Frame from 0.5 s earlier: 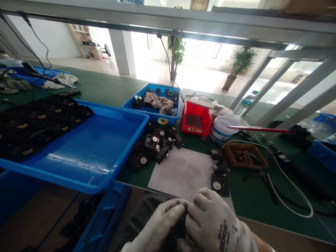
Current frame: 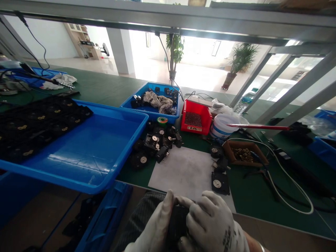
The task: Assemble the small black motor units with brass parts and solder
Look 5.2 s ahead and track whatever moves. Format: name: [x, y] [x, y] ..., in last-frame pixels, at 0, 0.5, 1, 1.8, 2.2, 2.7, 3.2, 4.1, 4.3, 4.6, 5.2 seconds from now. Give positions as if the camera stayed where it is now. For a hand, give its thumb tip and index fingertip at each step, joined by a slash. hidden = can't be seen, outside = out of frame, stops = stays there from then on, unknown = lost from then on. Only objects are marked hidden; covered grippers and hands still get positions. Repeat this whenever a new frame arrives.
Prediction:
black motor unit with brass gears and silver disc: [178, 223] [175, 206] [166, 194] [165, 181] [173, 186] [183, 205] [196, 197] [207, 154] [204, 152] [205, 152] [203, 150]
black cover plate: hidden [198, 173] [193, 155] [188, 143] stops
left hand: [171, 192]/[191, 204] [179, 213]/[179, 190] [165, 185]/[171, 177] [167, 192]/[164, 166] [177, 198]/[172, 177] [184, 221]/[178, 176] [193, 207]/[199, 169] [204, 160]/[202, 141] [202, 157]/[198, 140] [202, 156]/[198, 140] [202, 155]/[196, 136]
right hand: [184, 226]/[188, 227] [211, 176]/[200, 173] [188, 149]/[194, 155] [190, 140]/[192, 146] [186, 175]/[174, 169] [197, 202]/[191, 198] [209, 206]/[210, 204] [219, 95]/[222, 94] [223, 91]/[226, 89] [225, 87]/[229, 86] [244, 87]/[248, 97]

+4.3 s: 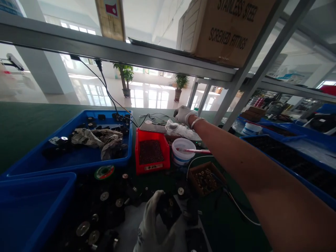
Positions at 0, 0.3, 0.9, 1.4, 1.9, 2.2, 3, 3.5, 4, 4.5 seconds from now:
black motor unit with brass gears and silver disc: [169, 209] [170, 208] [167, 208] [171, 211] [172, 211] [171, 212] [171, 212] [176, 218] [174, 226] [174, 218]
left hand: [168, 218]/[158, 194] [168, 215]/[158, 192] [167, 215]/[154, 190] [173, 220]/[159, 192] [174, 220]/[161, 192] [173, 220]/[161, 192] [173, 220]/[162, 193] [175, 227]/[179, 208] [180, 238]/[180, 207] [177, 226]/[166, 199]
right hand: [171, 118]/[174, 116] [173, 115]/[176, 113] [186, 126]/[193, 133] [207, 181]/[208, 178] [206, 183]/[208, 180] [205, 184]/[207, 180] [202, 180]/[203, 177] [190, 205]/[187, 206] [180, 214]/[171, 206] [183, 206]/[181, 208]

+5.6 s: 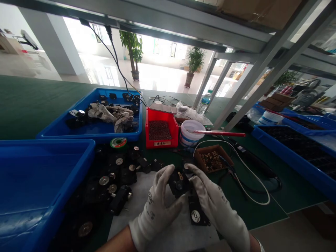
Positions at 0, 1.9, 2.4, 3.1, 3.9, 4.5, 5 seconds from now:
black motor unit with brass gears and silver disc: [178, 183] [172, 175] [173, 176] [173, 176] [172, 175] [154, 170] [147, 208]
long red-handled brush: [219, 132] hidden [245, 189] [250, 189] [220, 130] stops
left hand: [180, 192]/[173, 168] [176, 182]/[162, 160] [177, 183]/[165, 162] [179, 182]/[164, 161] [174, 183]/[158, 160] [164, 179]/[134, 161] [146, 218]/[126, 194]

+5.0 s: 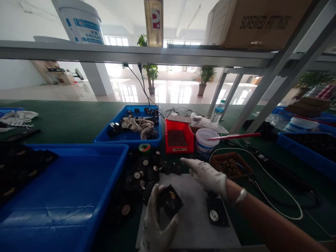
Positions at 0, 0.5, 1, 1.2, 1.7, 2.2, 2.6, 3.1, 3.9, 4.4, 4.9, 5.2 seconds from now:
black motor unit with brass gears and silver disc: [171, 200] [171, 201] [171, 201] [174, 204] [179, 212] [180, 225] [175, 249] outside outside [187, 246] outside outside
black cover plate: [177, 168] [173, 167] [181, 175] [175, 195] [179, 209] [179, 222] [175, 247] outside hidden hidden hidden hidden
blue test connector with white cable: [242, 167] [242, 167] [242, 167] [242, 167] [242, 167] [242, 167] [242, 167] [242, 167] [242, 167] [254, 166] outside outside
left hand: [170, 209]/[154, 186] [173, 210]/[155, 186] [177, 211]/[159, 185] [181, 217]/[163, 186] [183, 228]/[169, 189] [179, 244]/[171, 194] outside/[170, 221] outside/[183, 249] unknown
right hand: [191, 169]/[180, 160] [183, 173]/[170, 157] [184, 169]/[175, 156] [179, 186]/[170, 173] [180, 199]/[170, 182] [183, 208]/[177, 202] [184, 250]/[179, 240] outside [232, 204]/[228, 197] [261, 174]/[259, 165] outside/[245, 234] outside

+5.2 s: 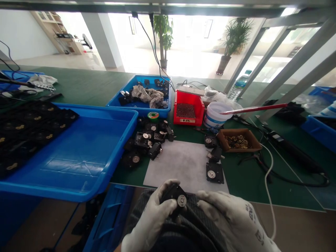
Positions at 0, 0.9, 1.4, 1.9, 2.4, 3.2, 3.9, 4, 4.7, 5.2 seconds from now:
blue test connector with white cable: [210, 213] [191, 207] [190, 206] [189, 205] [190, 207] [189, 208] [189, 207] [189, 207] [196, 205] [202, 201]
left hand: [180, 201]/[177, 183] [180, 202]/[179, 187] [180, 205]/[179, 188] [179, 202]/[178, 188] [180, 204]/[179, 189] [182, 205]/[179, 190] [181, 206]/[179, 190] [181, 206]/[179, 190] [178, 203]/[177, 188] [176, 201]/[175, 186]
right hand: [201, 203]/[197, 199] [186, 190]/[190, 205] [186, 190]/[189, 205] [185, 190]/[188, 204] [185, 190]/[188, 206] [185, 191]/[186, 205] [185, 191]/[186, 206] [185, 191]/[186, 205] [198, 184]/[194, 201] [204, 182]/[195, 199]

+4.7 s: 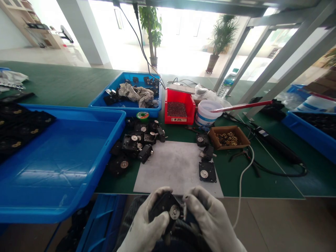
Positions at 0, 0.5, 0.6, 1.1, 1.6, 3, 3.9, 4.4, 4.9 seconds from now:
black motor unit with brass gears and silver disc: [167, 209] [165, 209] [163, 207] [162, 211] [161, 213] [159, 214] [170, 155] [164, 147] [164, 147]
blue test connector with white cable: [189, 211] [195, 206] [202, 197] [179, 220] [177, 222] [176, 222] [202, 213] [238, 187] [226, 180]
black motor unit with silver disc: [207, 172] [207, 172] [207, 172] [207, 172] [207, 172] [207, 172] [207, 172] [208, 172] [212, 178]
left hand: [170, 210]/[169, 192] [168, 208]/[167, 190] [166, 207]/[166, 190] [164, 210]/[165, 192] [168, 215]/[170, 194] [161, 211]/[163, 193] [170, 155]/[170, 144] [204, 187]/[199, 160] [204, 190]/[202, 166]
right hand: [190, 188]/[187, 205] [196, 185]/[188, 203] [199, 180]/[187, 196] [180, 204]/[184, 218] [181, 202]/[175, 201] [182, 203]/[175, 203] [207, 196]/[199, 194] [225, 178]/[224, 181] [215, 172]/[209, 170]

